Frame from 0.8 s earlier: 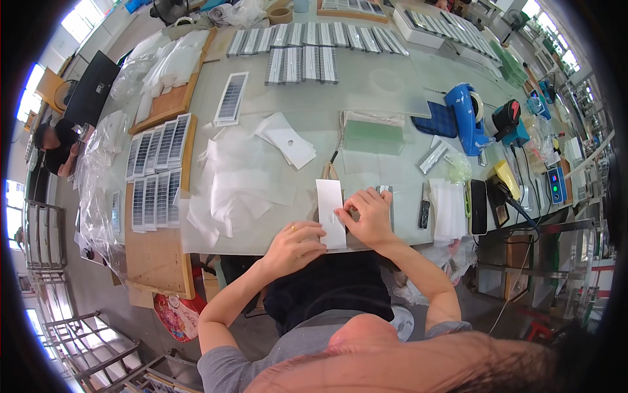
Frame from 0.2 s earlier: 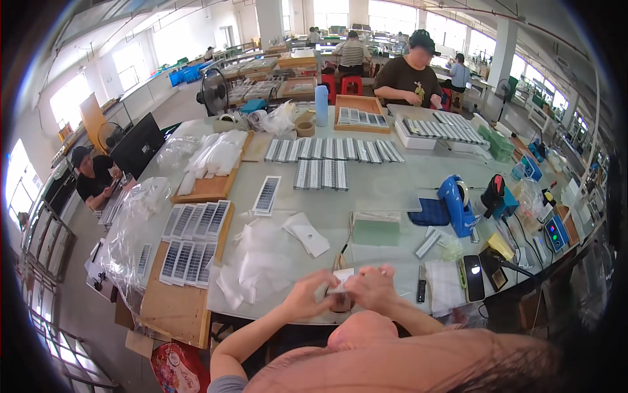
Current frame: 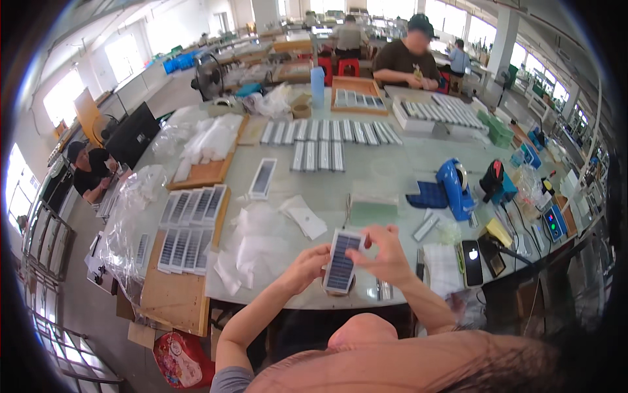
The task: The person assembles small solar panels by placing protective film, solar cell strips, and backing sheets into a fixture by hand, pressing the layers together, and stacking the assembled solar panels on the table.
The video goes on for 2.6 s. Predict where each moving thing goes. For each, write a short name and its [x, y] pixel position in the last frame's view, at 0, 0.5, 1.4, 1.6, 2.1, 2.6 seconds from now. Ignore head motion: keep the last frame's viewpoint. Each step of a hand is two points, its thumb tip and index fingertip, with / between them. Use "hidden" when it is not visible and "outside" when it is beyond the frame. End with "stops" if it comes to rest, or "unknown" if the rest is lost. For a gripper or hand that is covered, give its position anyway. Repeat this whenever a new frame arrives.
small white-edged solar panel: [342, 261] [345, 272] [302, 225] [258, 179] [262, 166] hidden
left hand: [330, 258]/[342, 250] [334, 268]/[346, 261] [295, 225]/[295, 215] [259, 176]/[259, 169] [273, 171]/[256, 162] [272, 180]/[257, 159]
right hand: [347, 254]/[357, 246] [363, 260]/[356, 259] [352, 286]/[346, 290] [352, 293]/[347, 296] [358, 276]/[294, 336] [398, 251]/[337, 281]

